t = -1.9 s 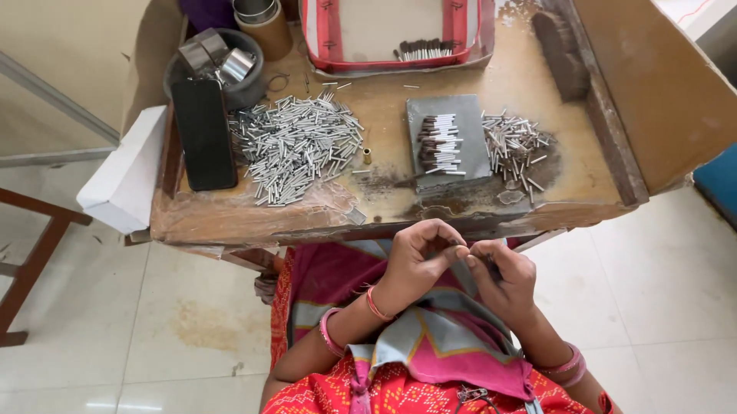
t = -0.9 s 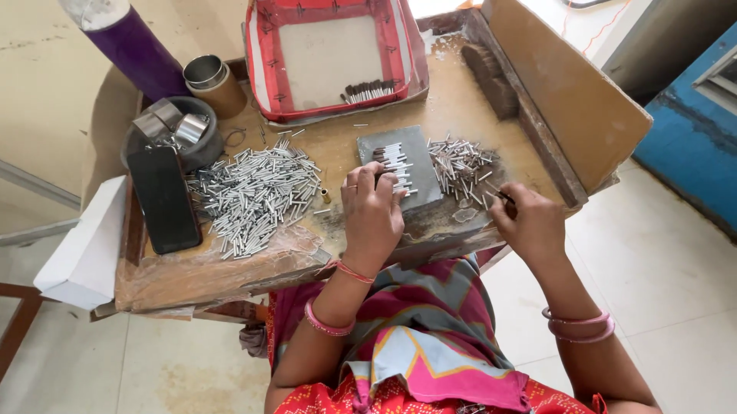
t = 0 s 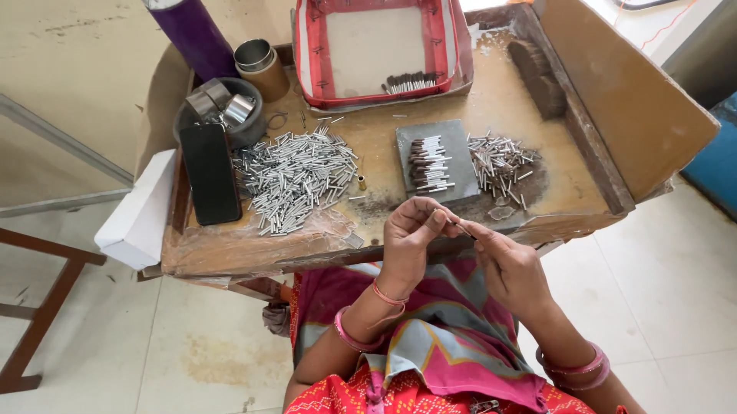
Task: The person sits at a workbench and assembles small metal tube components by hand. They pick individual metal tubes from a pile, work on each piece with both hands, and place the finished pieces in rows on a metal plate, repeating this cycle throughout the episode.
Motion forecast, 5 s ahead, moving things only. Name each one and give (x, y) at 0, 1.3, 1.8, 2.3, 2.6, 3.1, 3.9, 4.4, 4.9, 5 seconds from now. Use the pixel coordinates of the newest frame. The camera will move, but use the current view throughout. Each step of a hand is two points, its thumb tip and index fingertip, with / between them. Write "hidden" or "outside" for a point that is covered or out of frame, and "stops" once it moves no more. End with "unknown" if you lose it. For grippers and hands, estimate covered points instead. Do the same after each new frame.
small metal tube with brown bristles: (459, 225) hidden hidden hidden (467, 243) (435, 199) hidden hidden hidden hidden
small metal tube with brown bristles: hidden hidden hidden hidden hidden (506, 205) (462, 199) (456, 225) (471, 253) (470, 254)

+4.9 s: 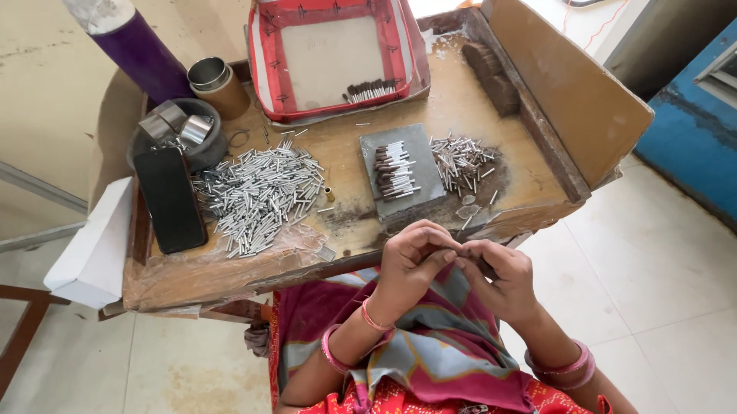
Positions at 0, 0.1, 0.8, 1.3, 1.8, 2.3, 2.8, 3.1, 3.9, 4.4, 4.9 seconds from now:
small metal tube with brown bristles: (459, 252) (459, 253) (464, 255) (416, 192) (403, 198) (403, 198) (403, 198) (403, 198) (403, 198) (403, 198) hidden
small metal tube with brown bristles: (466, 222) (466, 222) (466, 222) (468, 221) (470, 226) (450, 237) (455, 256) (466, 259) (464, 263) (459, 262) (420, 208)
left hand: (449, 249)/(452, 244) (450, 251)/(453, 245) (456, 255)/(454, 247) (417, 202)/(418, 194) (455, 240)/(464, 221) (438, 226)/(436, 226) (443, 246)/(442, 243) (452, 258)/(453, 253) (454, 262)/(454, 258) (451, 256)/(449, 254) (420, 212)/(412, 204)
right hand: (461, 259)/(462, 247) (463, 259)/(467, 250) (475, 259)/(473, 257) (475, 228)/(474, 219) (475, 236)/(467, 237) (472, 256)/(460, 230) (469, 266)/(456, 238) (465, 267)/(465, 253) (464, 268)/(461, 262) (465, 268)/(470, 264) (495, 207)/(506, 205)

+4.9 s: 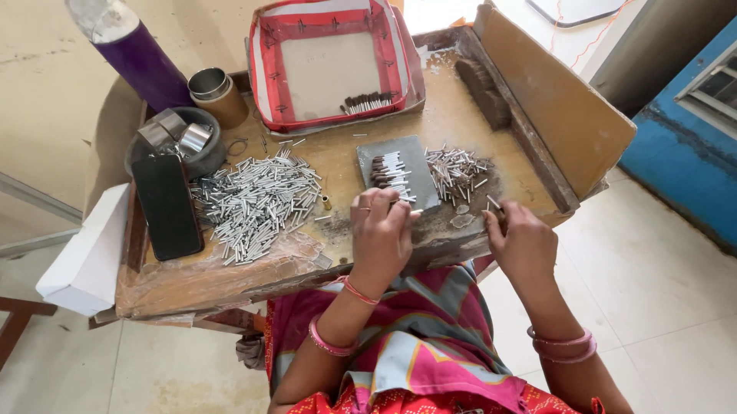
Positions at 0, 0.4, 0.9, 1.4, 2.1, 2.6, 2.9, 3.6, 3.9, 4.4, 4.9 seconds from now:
small metal tube with brown bristles: (493, 204) (458, 231) (446, 245) (440, 252) (412, 248) (445, 258) (444, 261) (437, 291) (436, 297) (430, 292) (427, 284)
left hand: (415, 216)/(407, 208) (424, 221)/(418, 206) (440, 239)/(440, 239) (430, 242)/(429, 240) (406, 240)/(409, 240) (433, 253)/(435, 251) (438, 260)/(439, 260) (428, 283)/(425, 282) (430, 292)/(429, 289) (425, 286)/(425, 284) (427, 282)/(425, 284)
right hand: (486, 213)/(497, 211) (463, 233)/(470, 229) (453, 250)/(453, 240) (456, 262)/(444, 234) (448, 275)/(438, 262) (452, 265)/(450, 254) (453, 271)/(448, 266) (444, 295)/(446, 293) (441, 297)/(443, 293) stops

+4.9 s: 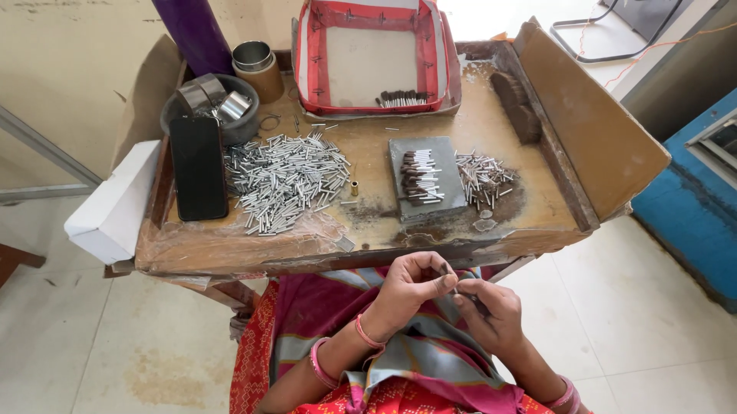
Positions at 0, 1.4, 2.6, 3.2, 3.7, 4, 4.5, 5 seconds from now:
small metal tube with brown bristles: (451, 279) (451, 272) (462, 277) (467, 284) (453, 235) (430, 197) hidden hidden
left hand: (452, 278)/(448, 280) (453, 266)/(449, 267) (466, 280)/(453, 277) (469, 279)/(462, 276) (450, 235)/(447, 233) (431, 201)/(428, 187) (438, 220)/(437, 217) (475, 271)/(475, 250)
right hand: (457, 296)/(459, 288) (453, 290)/(455, 285) (464, 296)/(465, 287) (470, 295)/(470, 289) (500, 224)/(506, 223) (497, 206)/(507, 205) (511, 221)/(521, 215) (501, 224)/(508, 219)

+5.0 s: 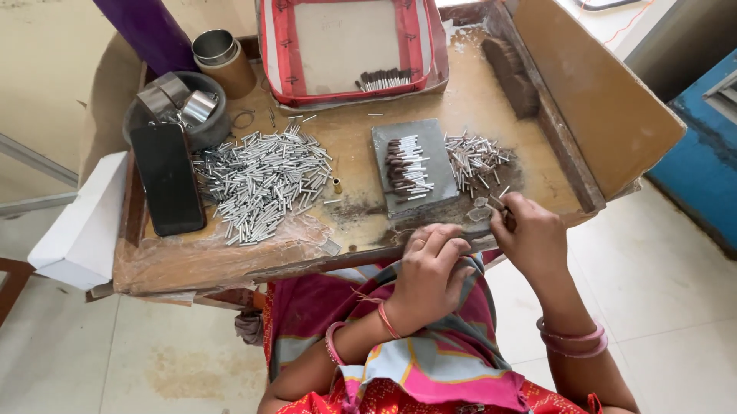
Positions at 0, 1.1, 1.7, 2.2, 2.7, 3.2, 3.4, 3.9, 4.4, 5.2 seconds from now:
small metal tube with brown bristles: (503, 193) (445, 252) (453, 262) (454, 264) (453, 260) (438, 258) (439, 262) hidden hidden (476, 272)
left hand: (467, 269)/(465, 247) (438, 244)/(437, 243) (445, 253)/(442, 251) (448, 255)/(444, 253) (447, 250)/(444, 250) (435, 243)/(433, 242) (440, 245)/(436, 245) (463, 258)/(460, 256) (469, 266)/(466, 263) (472, 269)/(473, 264)
right hand: (495, 211)/(503, 206) (469, 269)/(454, 246) (466, 272)/(457, 252) (463, 272)/(455, 253) (465, 271)/(456, 251) (451, 283)/(443, 267) (445, 290)/(436, 275) (440, 294)/(436, 283) (434, 306)/(427, 291) (472, 280)/(472, 270)

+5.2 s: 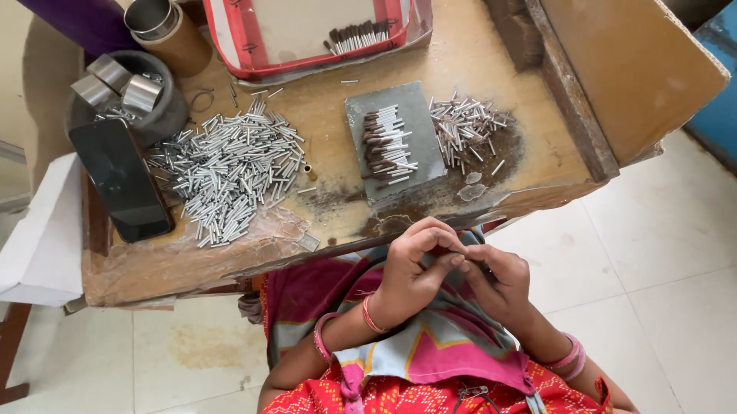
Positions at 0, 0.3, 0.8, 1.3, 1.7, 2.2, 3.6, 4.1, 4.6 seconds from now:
small metal tube with brown bristles: (497, 168) (497, 168) (497, 168) (497, 168) (497, 168) (497, 168) (486, 193) (453, 230) (460, 230)
left hand: (458, 256)/(459, 252) (451, 253)/(450, 251) (455, 254)/(455, 244) (457, 255)/(456, 251) (465, 255)/(461, 250) (459, 256)/(457, 251) (412, 192)/(413, 186) (444, 254)/(445, 241) (435, 242)/(446, 218)
right hand: (462, 263)/(462, 252) (461, 263)/(464, 257) (464, 261)/(468, 258) (470, 264)/(473, 260) (469, 262)/(475, 259) (468, 266)/(466, 261) (493, 198)/(500, 187) (459, 232)/(462, 232) (458, 242)/(452, 226)

